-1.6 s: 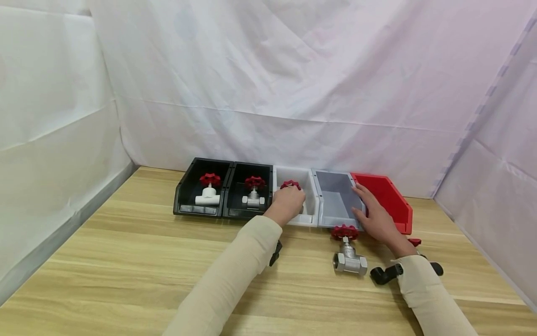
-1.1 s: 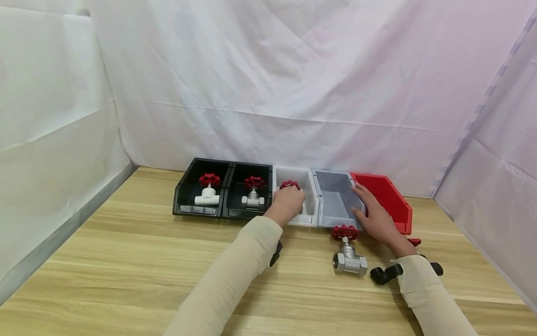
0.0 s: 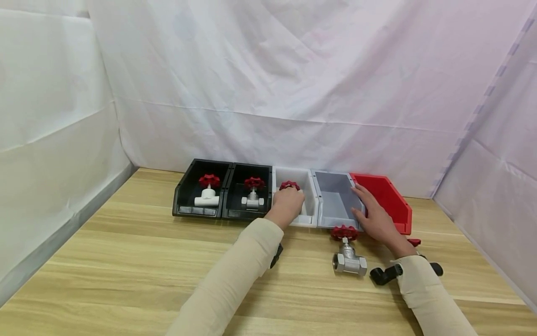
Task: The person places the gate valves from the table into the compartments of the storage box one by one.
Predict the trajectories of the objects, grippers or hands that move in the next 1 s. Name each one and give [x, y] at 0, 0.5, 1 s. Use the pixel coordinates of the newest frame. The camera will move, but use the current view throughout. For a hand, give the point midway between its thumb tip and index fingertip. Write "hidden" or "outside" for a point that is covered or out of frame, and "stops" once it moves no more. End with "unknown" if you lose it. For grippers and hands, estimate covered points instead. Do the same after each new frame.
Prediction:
beige plastic gate valve with red handwheel: [290, 187] [290, 186] [292, 201]

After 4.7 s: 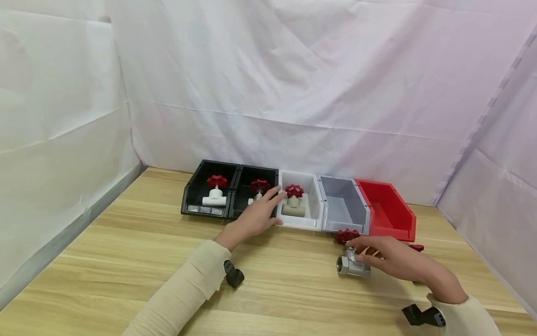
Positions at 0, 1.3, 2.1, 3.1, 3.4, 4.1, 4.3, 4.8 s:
right hand: [353, 257] [345, 270] [342, 271] [343, 271] [343, 271] [345, 272] [345, 271] [345, 267]

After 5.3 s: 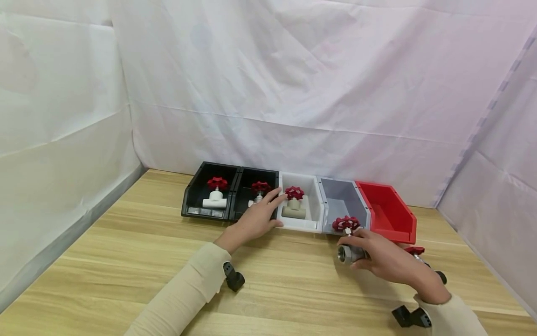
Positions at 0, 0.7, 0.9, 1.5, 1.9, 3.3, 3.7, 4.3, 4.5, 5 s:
large steel gate valve with red handwheel: [350, 243] [354, 229] [353, 225] [352, 207] [347, 205] [338, 205] stops
right hand: [347, 260] [350, 244] [349, 240] [347, 221] [342, 218] [334, 214] stops

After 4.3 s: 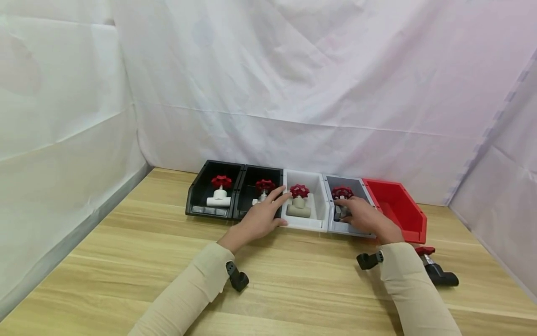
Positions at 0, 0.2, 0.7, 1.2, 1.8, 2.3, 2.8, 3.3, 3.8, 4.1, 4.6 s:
right hand: [339, 215] [339, 215] [339, 215] [339, 217] [338, 217] [339, 217] [339, 217] [341, 218] [352, 220] [365, 224] [388, 234]

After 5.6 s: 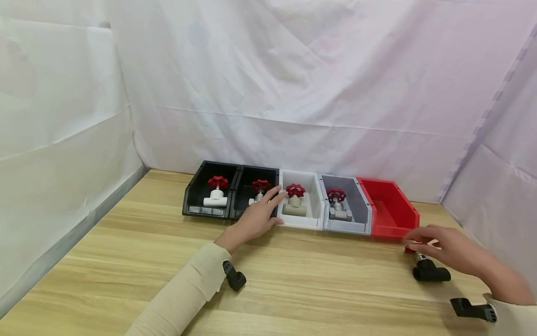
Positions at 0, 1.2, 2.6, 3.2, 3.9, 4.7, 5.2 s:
black gate valve with red handwheel: [425, 264] [423, 264] [420, 261] [419, 261] [421, 257] [424, 250] [415, 239]
right hand: [411, 250] [424, 276] [419, 270] [420, 270] [420, 267] [423, 259] [415, 250]

